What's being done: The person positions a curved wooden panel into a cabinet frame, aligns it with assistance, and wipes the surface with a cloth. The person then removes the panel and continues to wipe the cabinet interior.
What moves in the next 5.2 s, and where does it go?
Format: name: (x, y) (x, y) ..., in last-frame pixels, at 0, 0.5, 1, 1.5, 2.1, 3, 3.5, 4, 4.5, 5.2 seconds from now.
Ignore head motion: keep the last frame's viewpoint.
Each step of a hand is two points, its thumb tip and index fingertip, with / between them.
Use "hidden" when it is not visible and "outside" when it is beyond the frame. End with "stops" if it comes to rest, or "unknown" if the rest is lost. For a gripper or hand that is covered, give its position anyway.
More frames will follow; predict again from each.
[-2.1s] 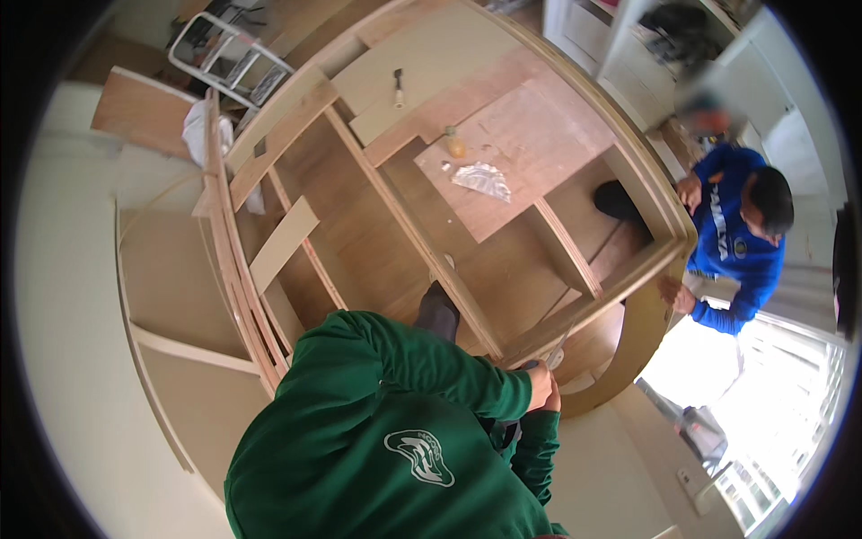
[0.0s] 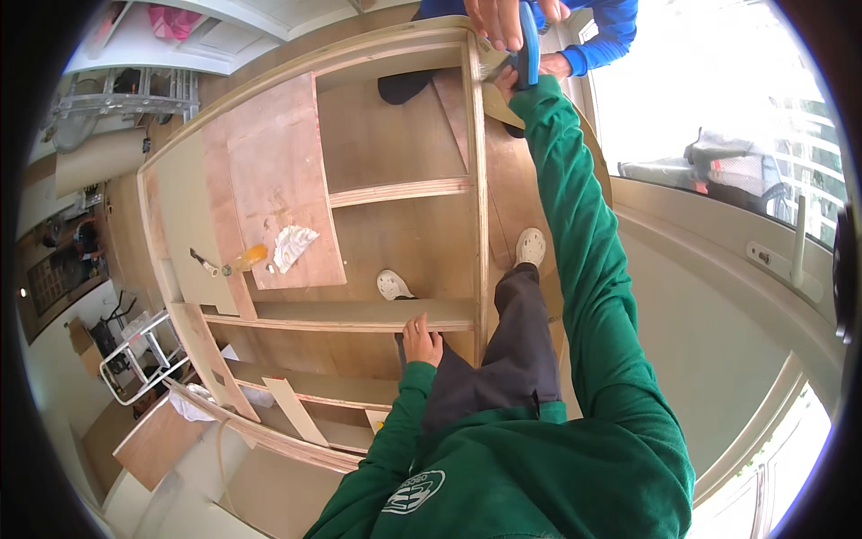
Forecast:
long flexible tan veneer strip: (597, 162) (597, 162) (598, 219) (587, 222) (586, 213) (578, 210) (590, 236) (585, 256) (591, 243) (589, 235)
blue-handled blade tool: (523, 57) (510, 58) (497, 41) (497, 41) (497, 41) (497, 41) hidden hidden hidden hidden
left hand: (434, 334)/(424, 315) (421, 329)/(413, 309) (413, 337)/(409, 319) (423, 337)/(421, 320) (420, 338)/(418, 322) (424, 339)/(423, 323) (438, 358)/(434, 341) (380, 392)/(375, 379) (438, 403)/(428, 391) (462, 337)/(447, 331)
right hand: (518, 62)/(509, 57) (523, 71)/(502, 71) (570, 240)/(591, 237) (575, 270)/(593, 266) (573, 279)/(592, 288) (578, 321)/(581, 320) (602, 333)/(606, 330) (594, 333)/(600, 323) (607, 318)/(610, 307) (607, 312)/(609, 307)

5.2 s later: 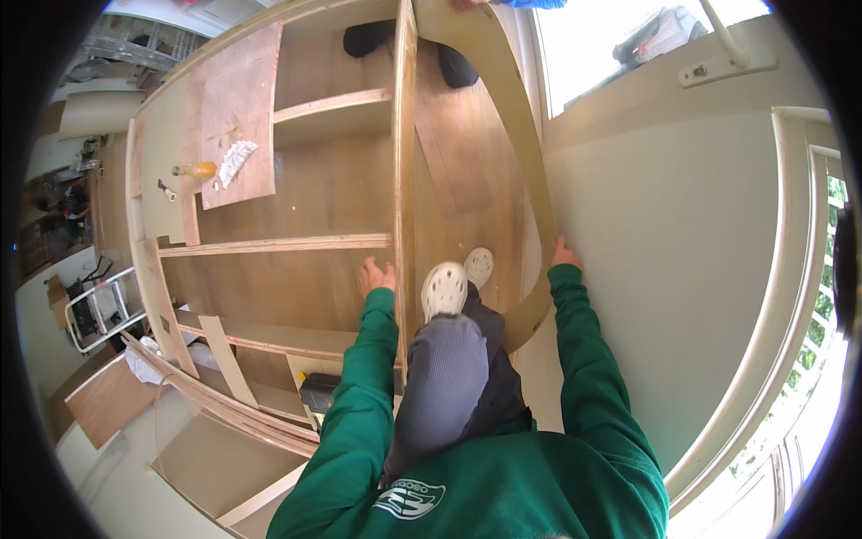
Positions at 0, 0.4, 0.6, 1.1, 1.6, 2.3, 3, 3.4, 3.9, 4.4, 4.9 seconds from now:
long flexible tan veneer strip: (532, 168) (530, 172) (534, 176) (538, 187) (543, 195) (542, 223) (529, 234) (526, 238) (516, 239) (515, 249) (520, 246)
left hand: (386, 266)/(370, 260) (435, 291)/(424, 277) (448, 305)/(438, 289) (424, 333)/(411, 322) (431, 313)/(410, 303) (513, 307)/(508, 305) (532, 326)/(527, 324) (523, 331)/(515, 332) (505, 335)/(498, 340) stops
right hand: (558, 250)/(560, 245) (556, 254)/(558, 248) (560, 254)/(561, 247) (551, 240)/(552, 235) (556, 230)/(558, 227) (549, 214)/(554, 209) (543, 210)/(552, 203) (541, 196)/(533, 194) (512, 183)/(504, 180) (511, 188)/(504, 188) (511, 194)/(503, 192)

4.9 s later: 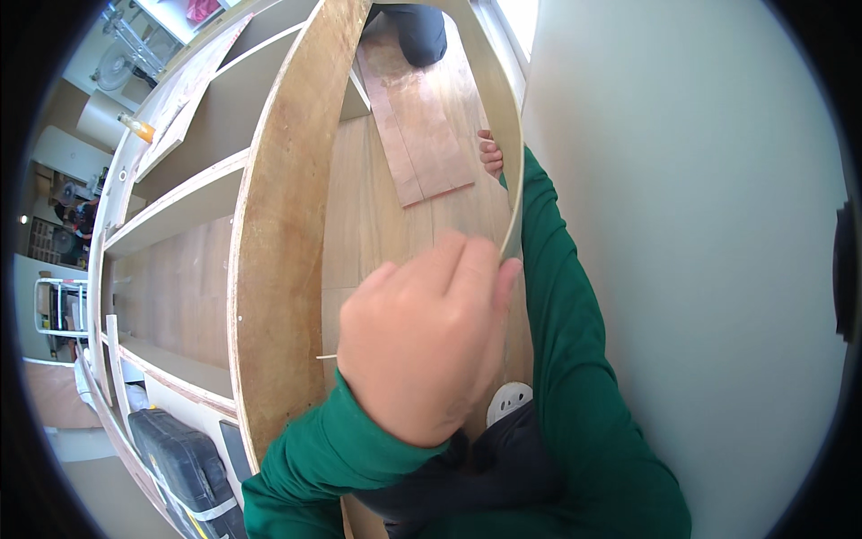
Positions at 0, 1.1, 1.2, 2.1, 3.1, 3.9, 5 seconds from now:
long flexible tan veneer strip: (508, 135) (566, 198) (566, 195) (559, 178) (558, 180) (577, 189) (566, 186)
left hand: (497, 270)/(472, 285) (571, 402)/(564, 400) (572, 400)/(564, 398) (558, 368)/(539, 381) (551, 367)/(533, 382) (551, 390)/(554, 387) (567, 431)/(570, 422)
right hand: (491, 126)/(480, 131) (515, 129)/(504, 137) (516, 126)/(507, 135) (518, 121)/(507, 128) (517, 119)/(505, 123) (532, 126)/(513, 136) (517, 141)/(505, 151)

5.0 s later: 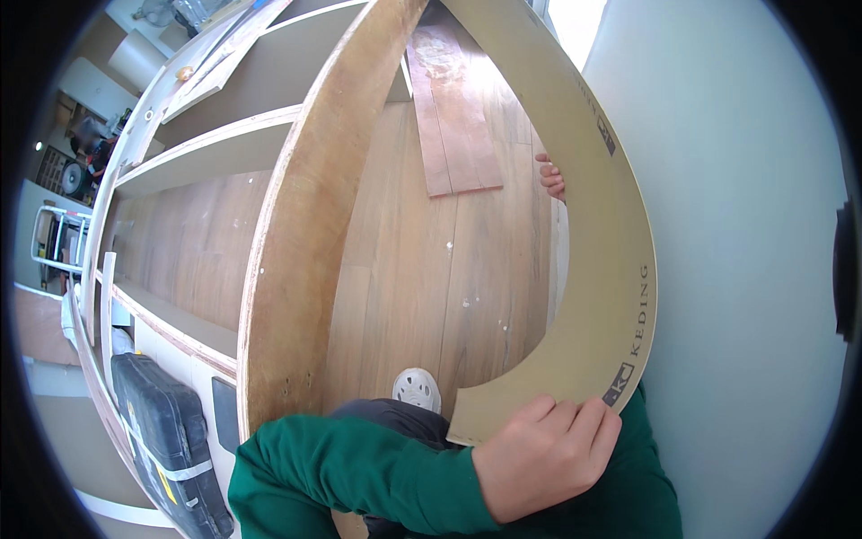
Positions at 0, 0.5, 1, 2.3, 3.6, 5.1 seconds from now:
long flexible tan veneer strip: (602, 202) (589, 200) (563, 206) (591, 189) (540, 186) (547, 197)
left hand: (583, 428)/(588, 419) (605, 451)/(606, 438) (573, 441)/(582, 425) (598, 408)/(591, 397) (582, 444)/(566, 439) (585, 439)/(572, 432)
right hand: (555, 153)/(542, 161) (549, 152)/(538, 165) (548, 88)/(566, 90) (592, 93)/(593, 85) (568, 153)/(553, 169) (551, 194)/(527, 200)

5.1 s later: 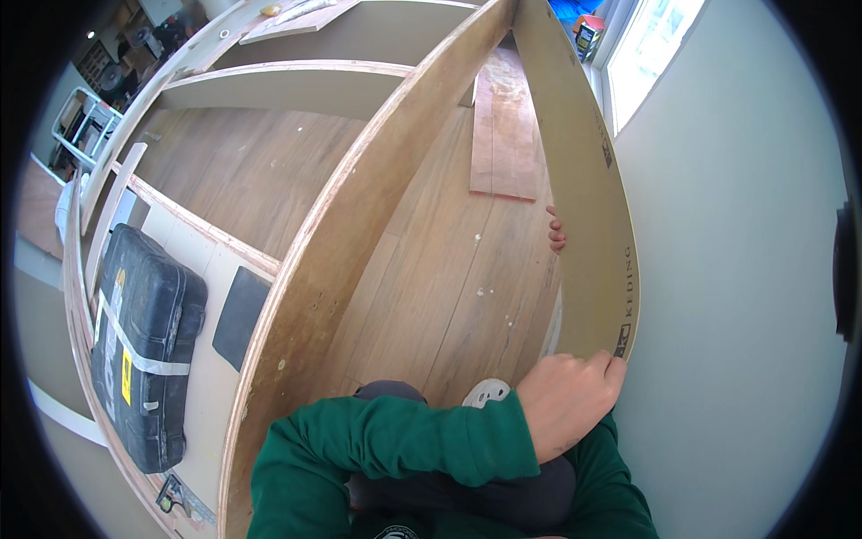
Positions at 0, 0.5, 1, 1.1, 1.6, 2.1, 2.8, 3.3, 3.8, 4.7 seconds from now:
long flexible tan veneer strip: (589, 202) (587, 201) (588, 202) (587, 202) (578, 199) (555, 210) (521, 209) (525, 208) (511, 215) (499, 222)
left hand: (607, 388)/(597, 380) (606, 388)/(596, 379) (604, 389)/(595, 378) (604, 389)/(595, 379) (595, 388)/(581, 378) (566, 390)/(557, 379) (507, 383)/(501, 371) (495, 389)/(494, 366) (433, 412)/(436, 381) (382, 418)/(378, 399)
right hand: (581, 213)/(559, 214) (577, 209)/(555, 208) (571, 207)/(549, 204) (570, 206)/(548, 203) (560, 202)/(538, 198) (539, 202)/(519, 200) (507, 211)/(495, 208) (525, 213)/(503, 209) (515, 208)/(489, 208) (502, 207)/(478, 203)

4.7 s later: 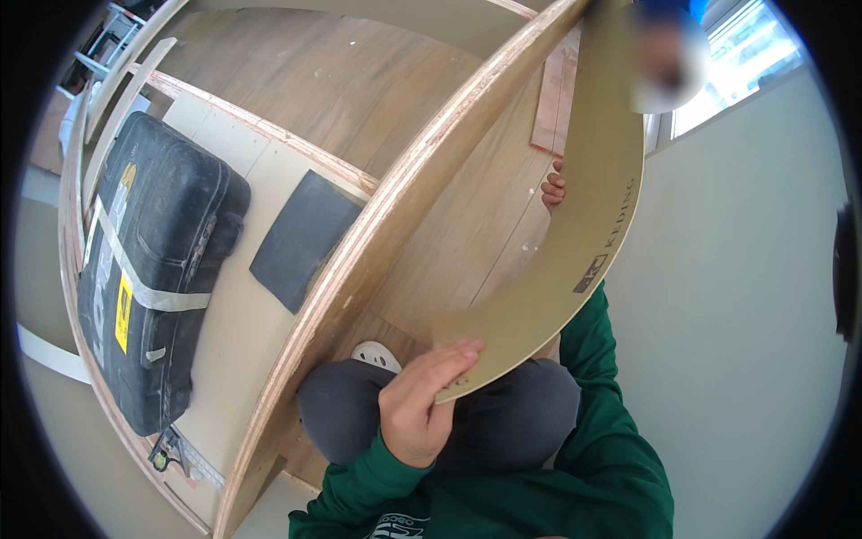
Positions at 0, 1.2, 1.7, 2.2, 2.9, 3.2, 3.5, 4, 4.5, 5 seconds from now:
long flexible tan veneer strip: (599, 189) (579, 207) (568, 206) (559, 200) (533, 194) (535, 186) (547, 181) (532, 196) (485, 152) (492, 161)
left hand: (463, 376)/(469, 355) (494, 410)/(512, 388) (475, 402)/(496, 381) (460, 402)/(479, 375) (449, 388)/(450, 369) (448, 388)/(452, 369) (441, 391)/(458, 366) (421, 382)/(433, 355) (373, 356)/(373, 341) (381, 357)/(382, 336)
right hand: (578, 171)/(556, 160) (556, 169)/(530, 160) (542, 137)/(515, 126) (542, 137)/(520, 125) (531, 135)/(509, 121) (530, 137)/(511, 126) (537, 138)/(518, 126) (535, 142)/(510, 133) (514, 143)/(490, 141) (516, 145)/(487, 136)

